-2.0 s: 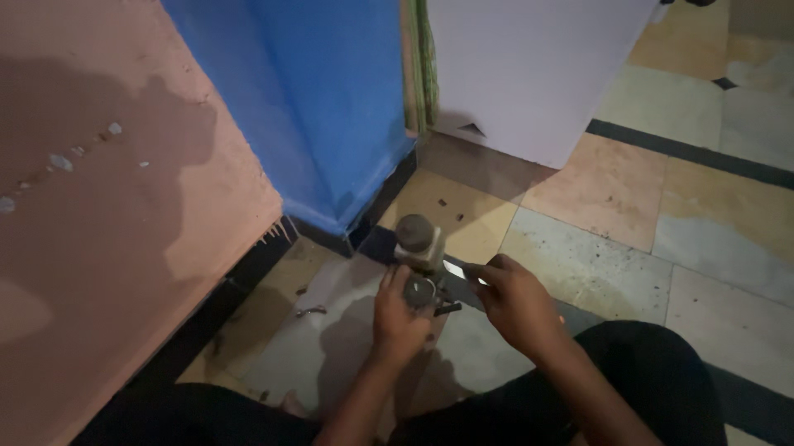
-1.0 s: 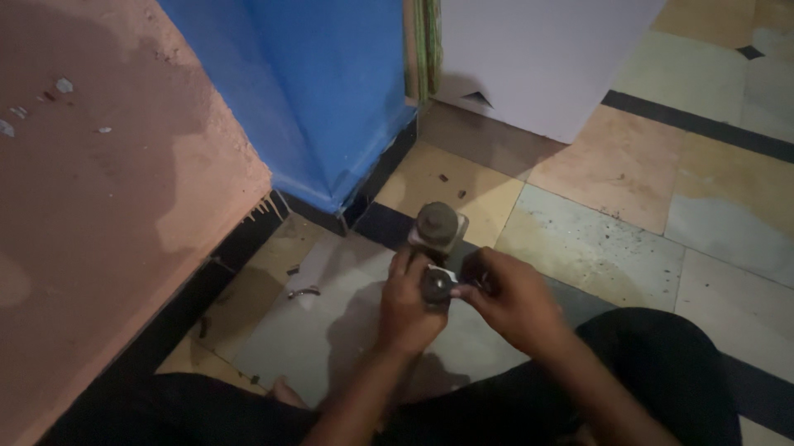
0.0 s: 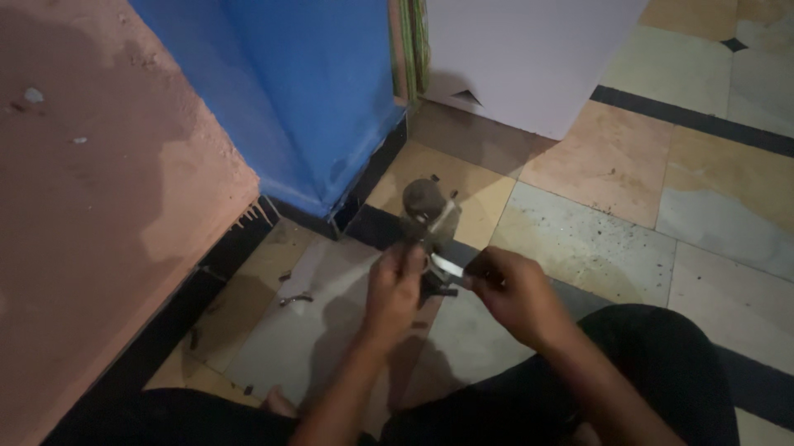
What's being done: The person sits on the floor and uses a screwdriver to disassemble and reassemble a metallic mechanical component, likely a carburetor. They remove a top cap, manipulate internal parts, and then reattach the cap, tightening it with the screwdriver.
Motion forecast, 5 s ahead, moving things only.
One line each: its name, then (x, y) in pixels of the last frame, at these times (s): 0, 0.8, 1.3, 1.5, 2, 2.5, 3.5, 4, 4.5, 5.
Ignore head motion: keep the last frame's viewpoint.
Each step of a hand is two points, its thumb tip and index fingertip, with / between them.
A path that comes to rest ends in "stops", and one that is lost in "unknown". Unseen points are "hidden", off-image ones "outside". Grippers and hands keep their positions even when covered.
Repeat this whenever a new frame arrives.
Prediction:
metal carburetor-like assembly with capped reservoir: (426, 235) (435, 262) (448, 268) (451, 266) (452, 258) (452, 250) (415, 232) (421, 236) (416, 234) (403, 233)
orange-handled flat blade tool: (458, 273) (460, 298) (470, 286) hidden hidden hidden (454, 281) (458, 293) (455, 295) (450, 268)
left hand: (420, 245)/(429, 247) (392, 238)/(419, 256) (407, 258)/(427, 260) (423, 268)/(433, 249) (466, 321)/(443, 290) (460, 313)/(431, 233) (441, 251)/(407, 190) (450, 260)/(418, 190) (445, 256)/(408, 187) (429, 245)/(382, 184)
right hand: (468, 281)/(471, 274) (448, 314)/(445, 286) (458, 290)/(460, 271) (453, 279)/(461, 262) (455, 275)/(462, 260) (461, 281)/(469, 266) (456, 287)/(459, 274) (453, 304)/(462, 297) (450, 309)/(462, 301) (461, 284)/(449, 273)

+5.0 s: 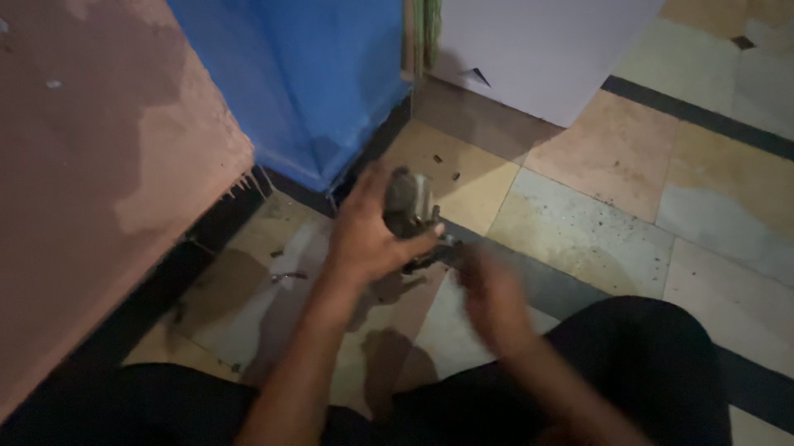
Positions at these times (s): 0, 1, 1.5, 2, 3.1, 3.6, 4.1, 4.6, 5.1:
metal carburetor-like assembly with capped reservoir: (412, 216) (404, 216) (422, 211) (448, 219) (459, 236) (424, 216) (402, 213) (406, 219) (407, 222)
orange-handled flat blade tool: (457, 254) (435, 271) (454, 259) (575, 339) (485, 281) (450, 268) (462, 259) (468, 257) (458, 265)
left hand: (439, 230)/(391, 162) (407, 233)/(389, 168) (440, 241)/(421, 170) (468, 251)/(441, 170) (480, 270)/(459, 189) (456, 237)/(405, 166) (428, 225)/(393, 166) (415, 238)/(401, 179) (411, 241)/(404, 173)
right hand: (468, 271)/(456, 260) (442, 283)/(440, 269) (456, 291)/(447, 270) (485, 278)/(487, 274) (497, 290)/(490, 295) (457, 266)/(451, 288) (473, 259)/(464, 271) (477, 258)/(465, 265) (478, 274)/(463, 265)

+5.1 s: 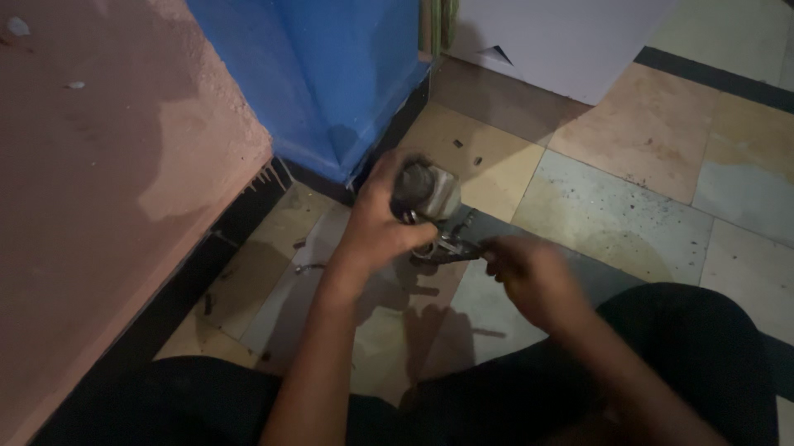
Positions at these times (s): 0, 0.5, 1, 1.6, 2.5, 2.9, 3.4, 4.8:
metal carburetor-like assembly with capped reservoir: (427, 208) (435, 215) (440, 218) (434, 214) (419, 204) (422, 204) (420, 202) (440, 210)
orange-handled flat blade tool: (478, 253) (467, 257) (462, 265) (462, 258) (458, 251) (446, 271) (414, 287) (478, 226)
left hand: (431, 228)/(424, 158) (434, 238)/(439, 172) (438, 242)/(448, 174) (434, 239)/(440, 171) (412, 226)/(408, 157) (413, 224)/(407, 150) (415, 225)/(404, 151) (438, 234)/(442, 162)
right hand: (500, 262)/(483, 252) (485, 272)/(470, 260) (464, 280)/(458, 279) (455, 270)/(447, 265) (463, 265)/(461, 265) (447, 281)/(453, 267) (429, 311)/(427, 297) (487, 235)/(481, 234)

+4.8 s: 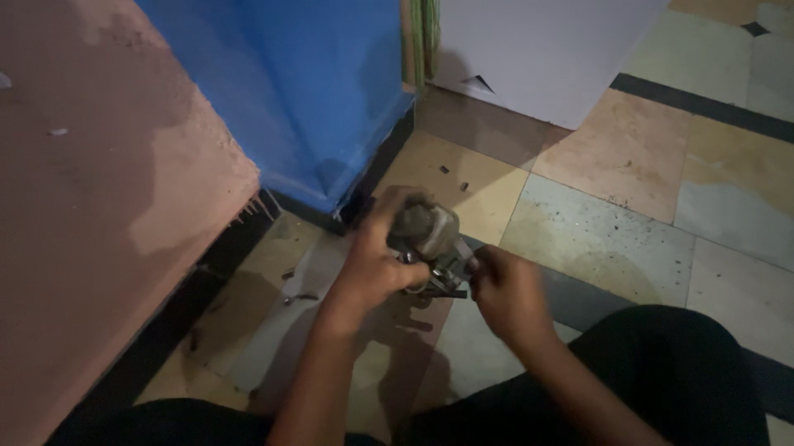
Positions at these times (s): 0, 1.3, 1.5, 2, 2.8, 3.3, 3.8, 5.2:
metal carburetor-like assembly with capped reservoir: (427, 244) (423, 244) (422, 246) (422, 242) (410, 235) (411, 234) (412, 226) (412, 234)
orange-handled flat blade tool: (468, 255) (455, 295) (490, 250) (495, 251) (485, 245) (503, 238) (451, 278) (551, 225)
left hand: (426, 267)/(427, 197) (424, 264)/(422, 200) (421, 266)/(423, 203) (444, 256)/(421, 191) (432, 238)/(403, 191) (435, 234)/(396, 185) (440, 229)/(403, 183) (441, 232)/(392, 182)
right hand: (477, 264)/(472, 263) (465, 304)/(459, 293) (503, 273)/(500, 271) (494, 267)/(497, 248) (494, 283)/(493, 264) (490, 273)/(488, 269) (451, 295)/(444, 281) (547, 234)/(535, 240)

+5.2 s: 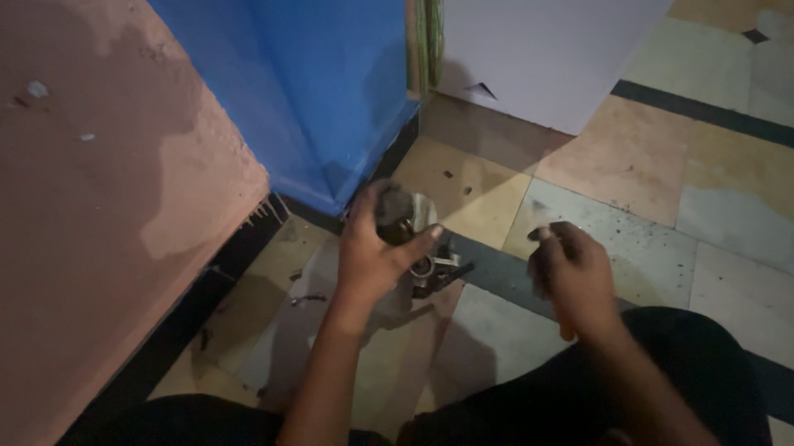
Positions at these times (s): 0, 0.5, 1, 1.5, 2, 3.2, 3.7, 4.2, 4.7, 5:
orange-handled flat blade tool: (543, 225) (499, 255) (526, 250) (483, 267) (458, 258) (467, 280) (468, 295) (479, 289) (496, 262) (483, 273)
left hand: (437, 231)/(390, 182) (433, 228)/(389, 188) (417, 219)/(379, 193) (434, 215)/(380, 173) (417, 227)/(377, 188) (406, 229)/(371, 195) (396, 226)/(370, 196) (401, 235)/(381, 198) (414, 239)/(391, 193) (414, 237)/(391, 191)
right hand: (540, 234)/(528, 240) (494, 254)/(494, 258) (519, 253)/(514, 266) (488, 279)/(488, 275) (469, 286)/(472, 283) (473, 273)/(468, 292) (468, 280)/(474, 300) (481, 281)/(487, 302) (507, 267)/(498, 283) (499, 276)/(494, 289)

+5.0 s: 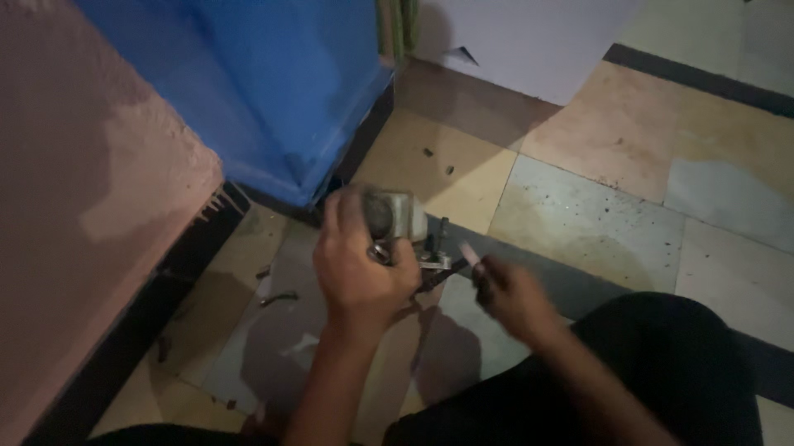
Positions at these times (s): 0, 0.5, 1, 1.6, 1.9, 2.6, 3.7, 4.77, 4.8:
metal carburetor-like assembly with capped reservoir: (399, 230) (396, 229) (384, 228) (378, 226) (372, 221) (371, 220) (371, 225) stops
orange-handled flat blade tool: (473, 259) (572, 209) (523, 221) (520, 201) (522, 221) (485, 253) (442, 263) (465, 250) (457, 248)
left hand: (394, 232)/(365, 180) (392, 235)/(364, 183) (373, 223)/(348, 186) (368, 223)/(331, 180) (363, 216)/(322, 181) (371, 217)/(327, 193) (369, 216)/(328, 186) stops
right hand: (490, 262)/(485, 276) (490, 271)/(489, 267) (523, 228)/(510, 240) (530, 226)/(518, 238) (526, 236)/(529, 205) (481, 262)/(476, 259) (450, 264)/(466, 278) (456, 264)/(462, 266) (456, 263)/(461, 267)

